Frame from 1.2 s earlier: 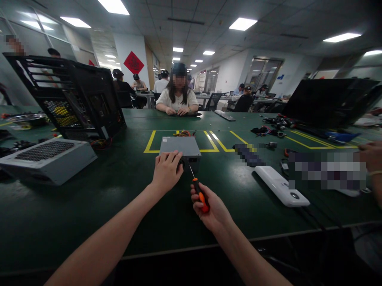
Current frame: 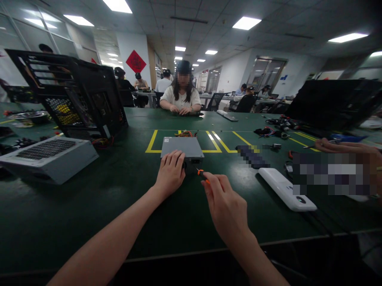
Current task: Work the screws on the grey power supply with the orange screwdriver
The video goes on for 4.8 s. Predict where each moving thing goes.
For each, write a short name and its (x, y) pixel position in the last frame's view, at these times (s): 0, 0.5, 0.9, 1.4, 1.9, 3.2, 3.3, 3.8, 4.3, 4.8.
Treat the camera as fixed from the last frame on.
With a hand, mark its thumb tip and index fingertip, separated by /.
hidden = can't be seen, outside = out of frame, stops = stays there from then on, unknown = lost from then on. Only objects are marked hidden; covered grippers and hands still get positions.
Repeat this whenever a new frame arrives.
orange and black screwdriver: (202, 175) (201, 179) (202, 178) (201, 180) (198, 177) (196, 176) (194, 176) (196, 177) (198, 178) (193, 173)
right hand: (204, 185)/(202, 176) (200, 190)/(198, 179) (202, 188)/(200, 177) (202, 192)/(199, 179) (203, 191)/(198, 178) (195, 188)/(192, 176) (196, 190)/(190, 176) (198, 190)/(193, 177) (199, 189)/(197, 176) (197, 189)/(189, 177)

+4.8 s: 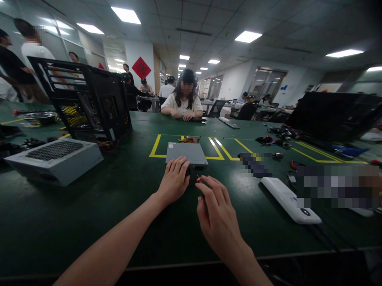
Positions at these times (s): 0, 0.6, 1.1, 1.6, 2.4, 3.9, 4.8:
orange and black screwdriver: (199, 181) (202, 185) (205, 187) (207, 189) (209, 189) (203, 190) (207, 189)
right hand: (204, 197)/(196, 185) (205, 197)/(200, 181) (204, 199)/(206, 188) (211, 199)/(209, 189) (212, 201)/(213, 191) (207, 205)/(203, 200) (209, 202)/(208, 190)

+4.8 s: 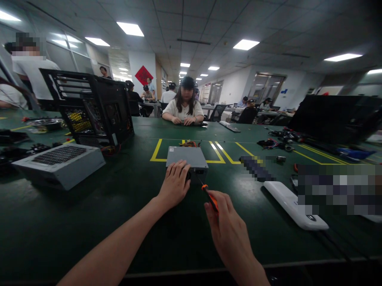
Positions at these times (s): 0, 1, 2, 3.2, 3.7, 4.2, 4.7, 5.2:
left hand: (189, 180)/(191, 167) (188, 180)/(191, 167) (188, 180)/(191, 167) (186, 180)/(191, 174) (190, 184)/(195, 179) (191, 187)/(199, 181) (192, 188)/(201, 183) (193, 188)/(202, 183)

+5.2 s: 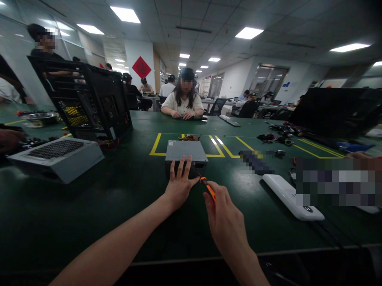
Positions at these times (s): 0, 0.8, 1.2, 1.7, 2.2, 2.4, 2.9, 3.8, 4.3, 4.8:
left hand: (192, 182)/(201, 176) (193, 181)/(202, 175) (190, 181)/(197, 177) (193, 183)/(199, 179) (194, 184)/(197, 185) stops
right hand: (207, 196)/(205, 185) (210, 196)/(210, 188) (213, 194)/(213, 185) (209, 196)/(206, 184) stops

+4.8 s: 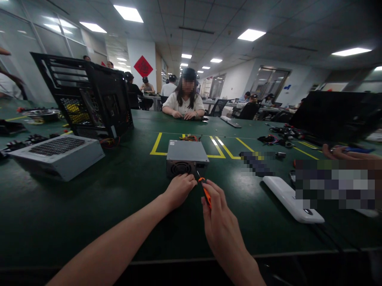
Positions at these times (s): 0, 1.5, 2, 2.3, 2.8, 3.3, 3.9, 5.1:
orange and black screwdriver: (203, 185) (205, 186) (206, 186) (204, 186) (205, 188) (202, 193) (209, 199) (209, 205)
left hand: (193, 186)/(196, 187) (194, 185)/(195, 187) (193, 185)/(195, 186) (195, 185)/(195, 187) (196, 185)/(195, 188) (195, 185)/(195, 187) (194, 174)/(195, 170) (194, 170)/(193, 164)
right hand: (207, 199)/(206, 184) (207, 199)/(205, 186) (205, 199)/(203, 188) (207, 200)/(203, 186) (205, 202)/(204, 191) (207, 202)/(206, 194) (212, 212)/(210, 198) (213, 218)/(211, 204)

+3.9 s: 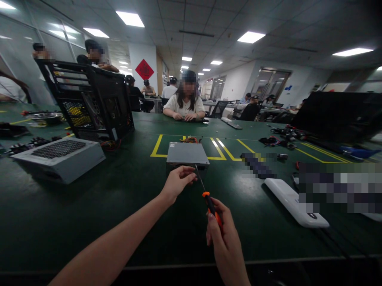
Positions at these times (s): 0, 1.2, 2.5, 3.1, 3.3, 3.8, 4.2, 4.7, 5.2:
orange and black screwdriver: (209, 202) (209, 208) hidden (222, 209) (223, 204) (219, 198) (216, 202) (214, 204) (249, 202)
left hand: (194, 176)/(195, 172) (193, 172)/(193, 166) (195, 174)/(196, 169) (195, 180)/(198, 175) (195, 184)/(198, 180) (196, 186)/(199, 182) (196, 177)/(200, 181) (193, 178)/(197, 178) (207, 194)/(213, 193)

